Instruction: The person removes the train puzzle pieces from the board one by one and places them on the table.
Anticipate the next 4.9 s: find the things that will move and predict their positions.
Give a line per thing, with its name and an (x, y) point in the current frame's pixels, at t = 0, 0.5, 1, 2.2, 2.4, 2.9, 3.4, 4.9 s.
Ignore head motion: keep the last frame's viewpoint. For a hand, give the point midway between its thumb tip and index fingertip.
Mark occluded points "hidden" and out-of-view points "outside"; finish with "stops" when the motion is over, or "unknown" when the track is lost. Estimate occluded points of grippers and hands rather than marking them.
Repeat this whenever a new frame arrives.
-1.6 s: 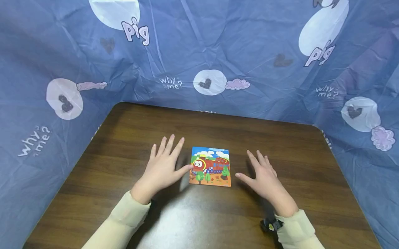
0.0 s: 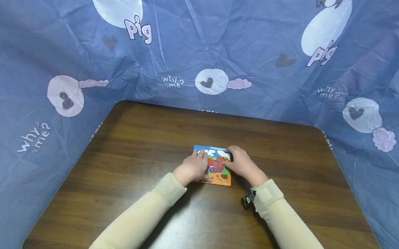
corner puzzle piece with cloud and red train wagon: (224, 156) (224, 155) (224, 155) (223, 155) (223, 155) (224, 153) (236, 153) (272, 162)
left hand: (208, 163) (211, 166) (212, 167) (213, 167) (215, 169) unknown
right hand: (220, 155) (220, 154) (222, 154) (222, 152) (222, 151) (223, 151) (234, 151) (269, 159)

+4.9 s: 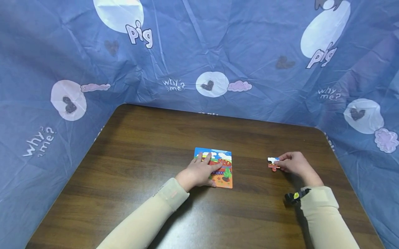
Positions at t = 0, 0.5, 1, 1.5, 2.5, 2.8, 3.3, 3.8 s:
right hand: (271, 161) (272, 162) (272, 163) (271, 161) (227, 158) (217, 157) (213, 159) (214, 158)

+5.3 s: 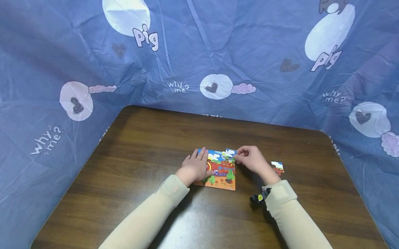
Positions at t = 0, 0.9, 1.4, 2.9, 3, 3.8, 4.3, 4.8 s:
edge puzzle piece with cloud, blue sky and green tab: (229, 154) (259, 157) (263, 162) (261, 164) (261, 165) (263, 165) stops
right hand: (231, 154) (258, 155) (261, 159) (257, 161) (257, 159) (241, 157) (226, 158) (213, 159)

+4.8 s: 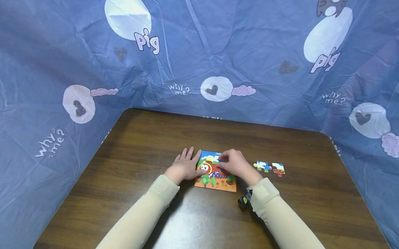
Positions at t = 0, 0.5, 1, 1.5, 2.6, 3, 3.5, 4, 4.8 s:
corner puzzle piece with blue sky and green hill: (206, 158) (206, 158) (207, 158) (207, 158) (213, 157) (220, 156) (233, 157) (244, 159) (244, 163)
right hand: (214, 160) (208, 161) (207, 160) (207, 159) (213, 153) (221, 152) (234, 153) (243, 154) (242, 160)

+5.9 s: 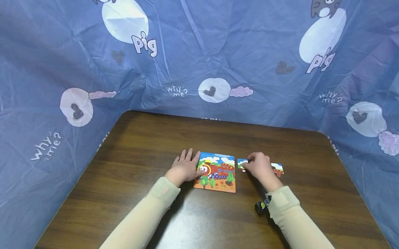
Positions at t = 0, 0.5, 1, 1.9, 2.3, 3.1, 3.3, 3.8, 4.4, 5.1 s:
red puzzle piece with green cactus tip: (228, 174) (228, 174) (228, 174) (228, 173) (228, 173) (227, 172) (228, 171) (229, 168) (243, 169) (266, 175)
right hand: (241, 160) (229, 164) (222, 171) (224, 172) (224, 171) (226, 168) (226, 166) (229, 164) (241, 164) (263, 170)

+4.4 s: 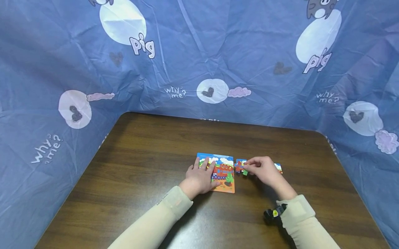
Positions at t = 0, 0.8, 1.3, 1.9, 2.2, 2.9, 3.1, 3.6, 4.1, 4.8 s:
red puzzle piece with green cactus tip: (242, 169) (265, 175) (276, 180) (279, 182) (279, 182) (279, 183) (279, 183) (276, 183) (276, 183) hidden
right hand: (240, 164) (262, 171) (272, 175) (277, 178) (277, 178) (277, 179) (277, 178) (273, 174) (256, 169) (240, 169)

